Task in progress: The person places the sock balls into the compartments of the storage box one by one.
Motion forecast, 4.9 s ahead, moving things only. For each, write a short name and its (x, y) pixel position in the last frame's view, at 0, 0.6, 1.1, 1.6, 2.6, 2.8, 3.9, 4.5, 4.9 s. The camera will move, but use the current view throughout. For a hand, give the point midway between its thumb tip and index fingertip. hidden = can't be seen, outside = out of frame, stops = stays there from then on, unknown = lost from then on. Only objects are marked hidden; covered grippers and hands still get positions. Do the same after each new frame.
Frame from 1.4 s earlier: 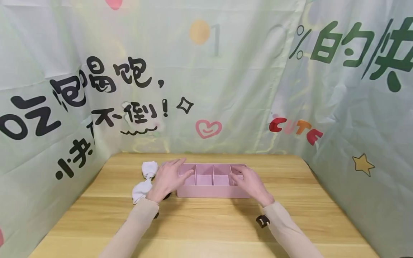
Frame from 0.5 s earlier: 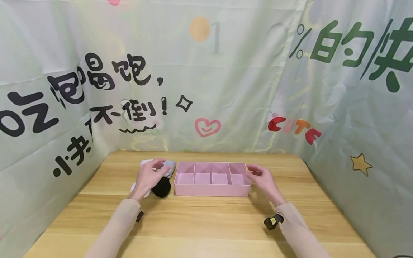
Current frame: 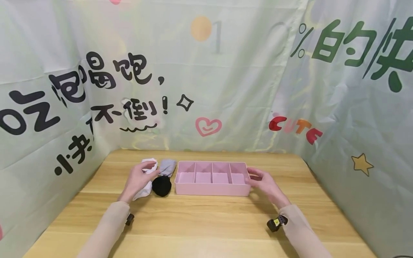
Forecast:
white sock ball: (143, 189) (143, 189) (143, 189) (142, 189) (141, 184) (143, 181) (155, 170) (163, 169) (166, 168)
left hand: (161, 167) (150, 173) (147, 180) (147, 186) (145, 178) (146, 176) (157, 167) (165, 164) (169, 164)

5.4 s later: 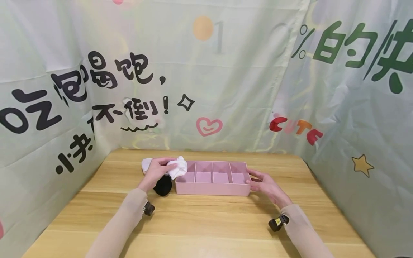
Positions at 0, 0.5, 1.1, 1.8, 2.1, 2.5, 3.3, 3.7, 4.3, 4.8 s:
white sock ball: (177, 168) (184, 169) (185, 171) (186, 172) (185, 176) stops
left hand: (180, 163) (187, 164) (191, 165) (190, 164) (190, 162) (187, 161) (173, 167) (169, 174) (169, 180) (169, 180)

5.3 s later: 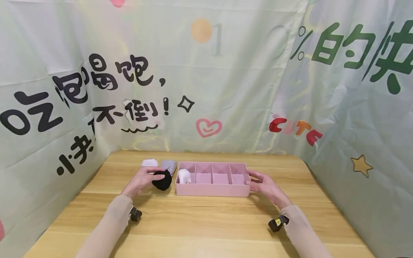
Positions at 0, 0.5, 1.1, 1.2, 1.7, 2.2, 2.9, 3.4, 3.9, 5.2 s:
black sock ball: (162, 180) (166, 173) (171, 167) (172, 167) (181, 166) (188, 165) (201, 169) (203, 172) (204, 177) (204, 177)
left hand: (167, 175) (171, 168) (173, 160) (174, 160) (182, 161) (190, 159) (203, 163) (209, 167) (208, 165) (177, 162)

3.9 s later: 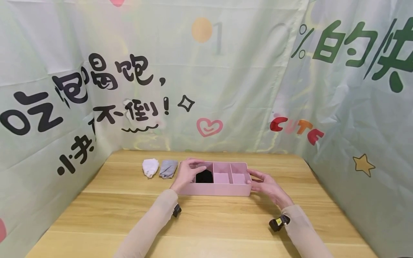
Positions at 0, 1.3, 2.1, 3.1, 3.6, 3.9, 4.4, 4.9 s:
white sock ball: (150, 168) (150, 168) (150, 168) (150, 168) (152, 168) (152, 169) (154, 165) (163, 161)
left hand: (208, 165) (177, 162) (156, 158) (153, 161) (157, 168) (157, 168) (159, 163) (166, 158)

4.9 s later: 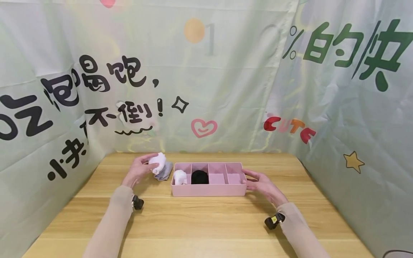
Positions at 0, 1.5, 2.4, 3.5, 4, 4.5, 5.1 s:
white sock ball: (157, 163) (189, 162) (207, 166) (216, 171) (215, 176) stops
left hand: (161, 160) (192, 161) (213, 166) (221, 170) (219, 169) (210, 168) (196, 165)

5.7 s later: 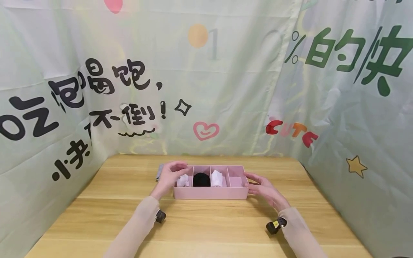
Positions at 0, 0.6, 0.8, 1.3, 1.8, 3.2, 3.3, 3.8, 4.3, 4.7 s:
gray sock ball: (160, 171) (160, 171) (160, 171) (160, 171) (160, 171) (164, 174) (165, 174) (164, 173) (165, 167) (168, 164)
left hand: (190, 168) (179, 167) (175, 166) (165, 166) (165, 164) (169, 169) (169, 169) (168, 168) (168, 163) (171, 159)

